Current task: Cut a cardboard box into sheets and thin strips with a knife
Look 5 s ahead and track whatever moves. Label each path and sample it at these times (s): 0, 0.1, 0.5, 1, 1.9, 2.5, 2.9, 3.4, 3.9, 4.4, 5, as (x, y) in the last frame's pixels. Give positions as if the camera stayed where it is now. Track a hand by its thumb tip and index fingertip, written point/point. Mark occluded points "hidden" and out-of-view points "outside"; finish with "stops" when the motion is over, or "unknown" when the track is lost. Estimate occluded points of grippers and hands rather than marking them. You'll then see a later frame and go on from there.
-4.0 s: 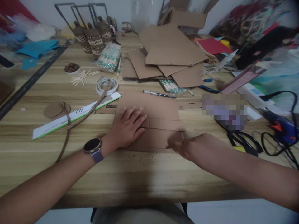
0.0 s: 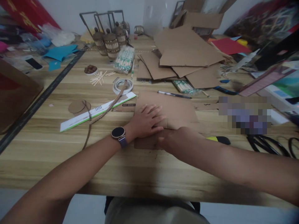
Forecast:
yellow and black utility knife: (201, 141) (204, 142) (216, 147) (180, 141) (179, 137) (198, 137) (178, 141) stops
right hand: (172, 143)/(166, 146) (175, 144)/(169, 146) (189, 143)/(180, 146) (155, 141)/(153, 142) (152, 139)/(150, 143) (169, 137)/(163, 138) (152, 141)/(149, 143) (153, 142)/(150, 141) (152, 141)/(149, 142) (150, 142)/(148, 144) (153, 140)/(150, 142)

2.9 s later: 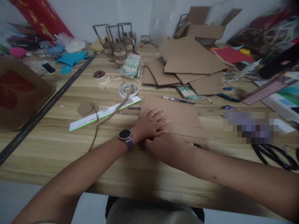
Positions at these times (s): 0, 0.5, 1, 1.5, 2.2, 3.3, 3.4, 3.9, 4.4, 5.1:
large rectangular cardboard sheet: (176, 131) (176, 131) (176, 131) (176, 131) (176, 131) (176, 131) (176, 131) (176, 131) (176, 131) (184, 138)
smaller flat cardboard piece: (171, 116) (171, 116) (171, 116) (171, 116) (171, 116) (171, 116) (171, 116) (170, 119) (133, 109) (118, 116)
yellow and black utility knife: (182, 146) (182, 146) (182, 146) (183, 144) (182, 144) (202, 150) (204, 150) (256, 145) (252, 149) (257, 155)

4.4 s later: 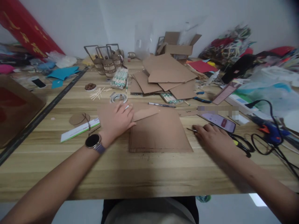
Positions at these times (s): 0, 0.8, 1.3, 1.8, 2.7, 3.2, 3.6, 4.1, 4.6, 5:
large rectangular cardboard sheet: (159, 131) (162, 133) (176, 117) (164, 117) (168, 122) (170, 103) (153, 129) (151, 134) stops
smaller flat cardboard piece: (122, 115) (110, 124) stops
yellow and black utility knife: (222, 139) (218, 142) (218, 142) (218, 142) (218, 142) (218, 142) (218, 142) (212, 139) (219, 149) (220, 153)
left hand: (136, 124)/(134, 113) (135, 147)/(134, 144) (127, 120)/(131, 122) (145, 76)/(126, 91) (167, 109)/(142, 115) (158, 127)/(163, 118) (150, 153)/(163, 143) (150, 163)/(160, 151) (154, 171)/(162, 153) (153, 170)/(162, 154)
right hand: (198, 132)/(195, 127) (194, 143)/(190, 138) (233, 125)/(215, 120) (205, 100)/(197, 107) (197, 112)/(182, 96) (235, 134)/(208, 119) (187, 157)/(176, 149) (215, 144)/(209, 136) (222, 152)/(210, 145) (220, 150)/(218, 160)

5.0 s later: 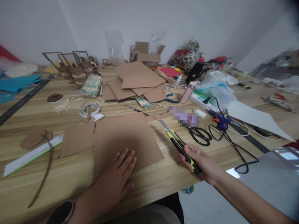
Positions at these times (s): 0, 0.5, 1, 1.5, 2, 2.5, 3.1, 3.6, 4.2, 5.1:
large rectangular cardboard sheet: (126, 141) (126, 141) (126, 138) (125, 136) (125, 135) (124, 133) (124, 132) (124, 132) (123, 137) (123, 138)
yellow and black utility knife: (181, 148) (178, 139) (175, 140) (178, 142) (177, 147) (174, 140) (176, 145) (175, 146) (174, 143) (176, 149)
left hand: (131, 179)/(138, 159) (131, 176)/(137, 158) (128, 165)/(140, 158) (132, 161)/(143, 153) (142, 154)/(150, 151) (143, 152)/(150, 145) (144, 151)/(150, 144) (144, 150)/(151, 143) (135, 151)/(144, 143) (136, 149)/(144, 143)
right hand: (182, 145)/(183, 154) (182, 149)/(178, 140) (179, 146)/(168, 138) (184, 147)/(172, 140) (182, 152)/(172, 142) (178, 144)/(170, 137) (180, 150)/(173, 141) (181, 153)/(174, 143) (177, 148)/(170, 139) (179, 153)/(172, 143)

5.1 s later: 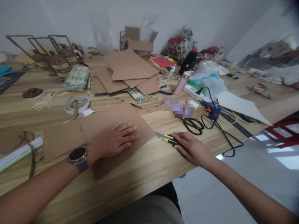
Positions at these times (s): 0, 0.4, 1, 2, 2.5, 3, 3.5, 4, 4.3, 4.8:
yellow and black utility knife: (171, 139) (168, 133) (168, 136) (166, 132) (166, 131) (162, 134) (159, 139) (157, 145) (155, 147) (151, 153)
left hand: (130, 143)/(139, 137) (131, 141)/(139, 134) (132, 141)/(139, 134) (134, 137)/(139, 129) (133, 141)/(139, 132) stops
right hand: (174, 144)/(167, 134) (171, 138)/(165, 130) (170, 140)/(164, 132) (168, 137)/(164, 129) (166, 134)/(163, 126) (164, 139)/(160, 130) (161, 144)/(158, 135) (158, 149)/(154, 139) (156, 152)/(153, 142) (153, 159)/(150, 147)

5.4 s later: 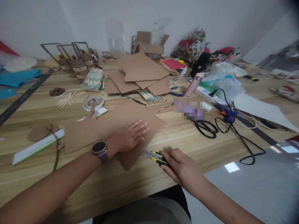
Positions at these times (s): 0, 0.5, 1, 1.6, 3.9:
large rectangular cardboard sheet: (129, 129) (129, 129) (129, 129) (129, 129) (114, 109)
yellow and black utility knife: (159, 159) (153, 162) (151, 166) (148, 179) (196, 142)
left hand: (144, 138)/(149, 130) (144, 139)/(148, 130) (144, 139)/(148, 129) (144, 139)/(149, 129) (100, 122)/(97, 118)
right hand: (161, 164)/(159, 151) (156, 169)/(154, 156) (152, 173)/(151, 160) (153, 186)/(150, 170) (151, 130)/(150, 135)

